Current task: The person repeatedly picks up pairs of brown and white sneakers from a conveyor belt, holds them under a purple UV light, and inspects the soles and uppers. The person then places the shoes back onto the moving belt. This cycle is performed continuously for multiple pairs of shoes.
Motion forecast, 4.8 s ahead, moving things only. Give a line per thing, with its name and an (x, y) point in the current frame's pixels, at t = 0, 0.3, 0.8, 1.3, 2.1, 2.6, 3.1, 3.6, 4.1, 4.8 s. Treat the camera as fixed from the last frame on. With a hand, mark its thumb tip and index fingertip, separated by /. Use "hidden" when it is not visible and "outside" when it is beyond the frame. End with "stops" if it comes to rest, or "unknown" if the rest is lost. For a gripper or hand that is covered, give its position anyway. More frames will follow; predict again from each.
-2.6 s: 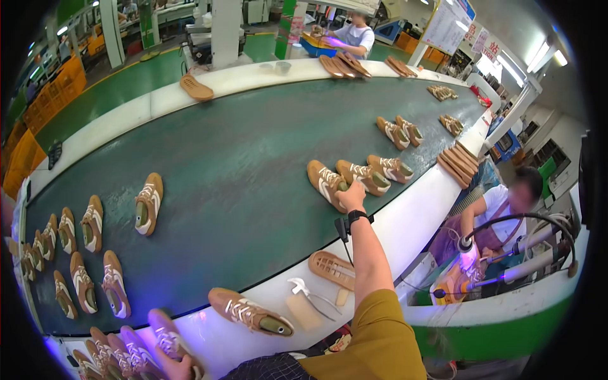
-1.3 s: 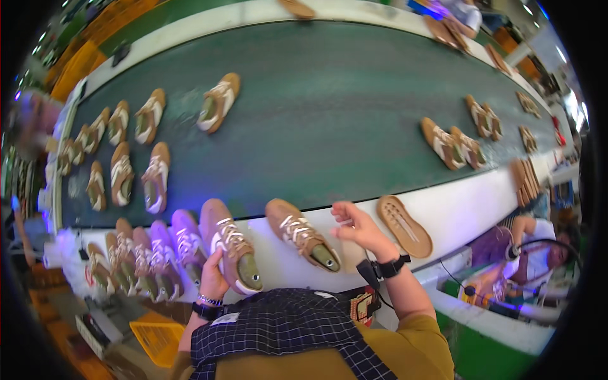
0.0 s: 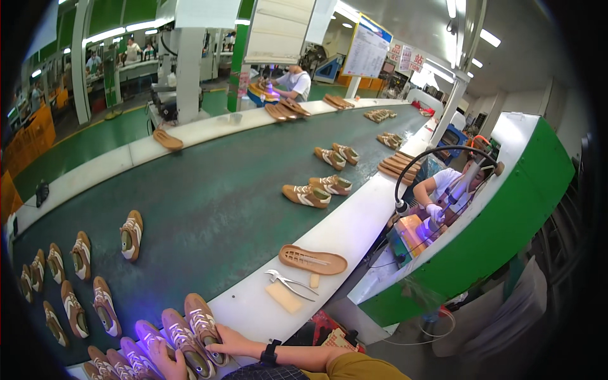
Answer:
left hand: (180, 352)/(171, 345) (178, 358)/(172, 347) (183, 360)/(174, 348) (181, 359)/(172, 349) (187, 365)/(174, 349) (184, 362)/(173, 347) (184, 360)/(173, 346) (185, 360)/(173, 347) stops
right hand: (209, 347)/(213, 329) (228, 336)/(232, 319) (259, 320)/(259, 298) (348, 167)/(358, 160) (269, 309)/(269, 291) (270, 306)/(270, 290) stops

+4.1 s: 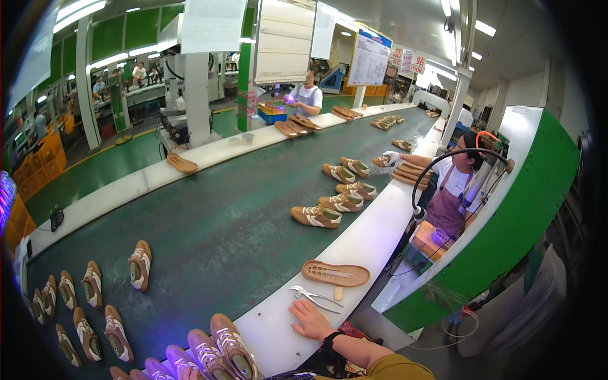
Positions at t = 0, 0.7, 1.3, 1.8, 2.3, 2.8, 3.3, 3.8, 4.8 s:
left hand: outside/(195, 369) outside/(196, 367) (211, 379)/(196, 366) (211, 379)/(196, 366) (212, 378)/(198, 365) (213, 377)/(200, 365) (213, 377)/(200, 364) (213, 376)/(203, 365) (188, 374)/(174, 364)

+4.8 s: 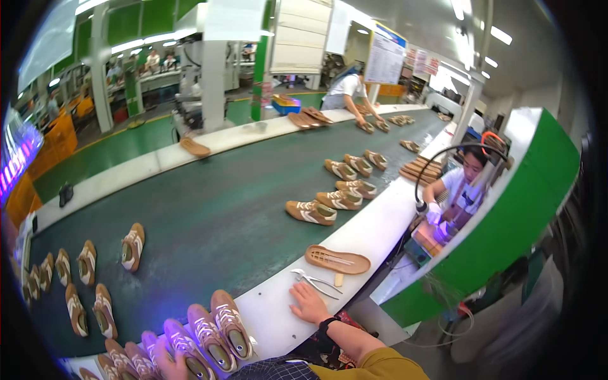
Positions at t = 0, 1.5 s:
left hand: (178, 353)/(165, 341) (125, 368)/(116, 364)

